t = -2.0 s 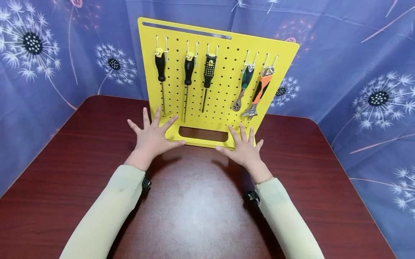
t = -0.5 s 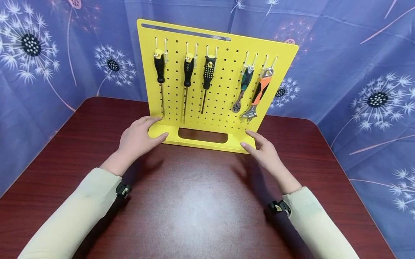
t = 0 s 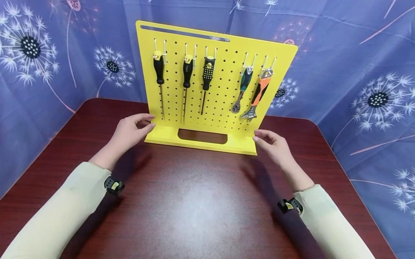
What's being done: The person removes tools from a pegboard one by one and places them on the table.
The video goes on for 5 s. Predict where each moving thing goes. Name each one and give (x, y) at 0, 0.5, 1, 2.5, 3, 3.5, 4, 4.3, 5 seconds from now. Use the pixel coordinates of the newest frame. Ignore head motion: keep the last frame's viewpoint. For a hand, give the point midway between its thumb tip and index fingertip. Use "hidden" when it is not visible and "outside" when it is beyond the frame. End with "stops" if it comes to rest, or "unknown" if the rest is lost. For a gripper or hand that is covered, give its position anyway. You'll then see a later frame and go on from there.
left hand: (156, 121) (151, 107) (147, 96) (145, 66) (147, 65) (149, 68) stops
right hand: (257, 134) (264, 123) (267, 111) (272, 93) (271, 91) (269, 90) (269, 91) (268, 91) (263, 91)

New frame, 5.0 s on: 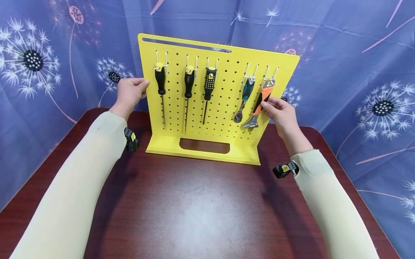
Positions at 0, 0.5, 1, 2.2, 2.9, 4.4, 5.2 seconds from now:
orange-handled adjustable wrench: (260, 103) (260, 104) (261, 108) (264, 115) (265, 117) (268, 118) (270, 127)
right hand: (265, 99) (265, 100) (267, 102) (270, 108) (271, 108) (274, 108) (275, 117)

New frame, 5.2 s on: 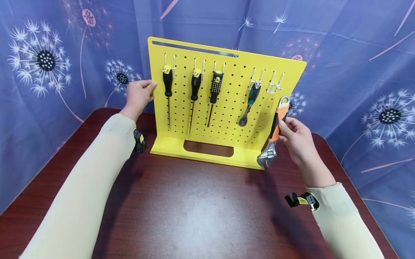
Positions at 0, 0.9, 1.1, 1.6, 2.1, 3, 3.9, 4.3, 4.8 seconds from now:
orange-handled adjustable wrench: (276, 132) (279, 140) (279, 142) (279, 148) (277, 153) (278, 161) (277, 166) stops
right hand: (281, 121) (284, 129) (283, 131) (283, 136) (280, 141) (282, 149) (278, 154) stops

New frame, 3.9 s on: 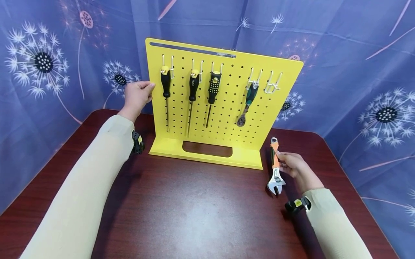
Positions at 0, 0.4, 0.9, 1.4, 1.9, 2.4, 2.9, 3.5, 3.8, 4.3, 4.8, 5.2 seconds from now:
right hand: (277, 154) (276, 155) (276, 156) (276, 155) (278, 156) (279, 156) (278, 157) (277, 158) (277, 158) (278, 158) (281, 156) (290, 143)

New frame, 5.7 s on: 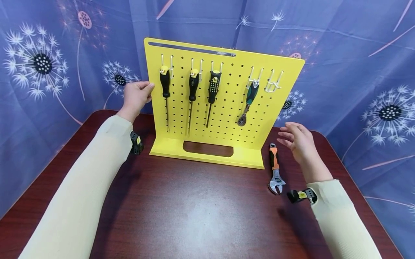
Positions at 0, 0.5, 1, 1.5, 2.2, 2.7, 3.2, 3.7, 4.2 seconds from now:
right hand: (288, 123) (268, 112) (259, 105) (256, 100) (251, 97) (251, 99) (250, 101) stops

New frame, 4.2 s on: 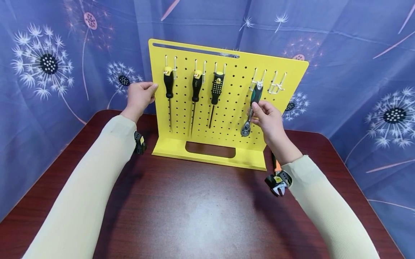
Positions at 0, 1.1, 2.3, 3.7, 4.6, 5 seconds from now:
green-handled ratchet wrench: (253, 109) (254, 111) (254, 112) (255, 112) (256, 112) (258, 115)

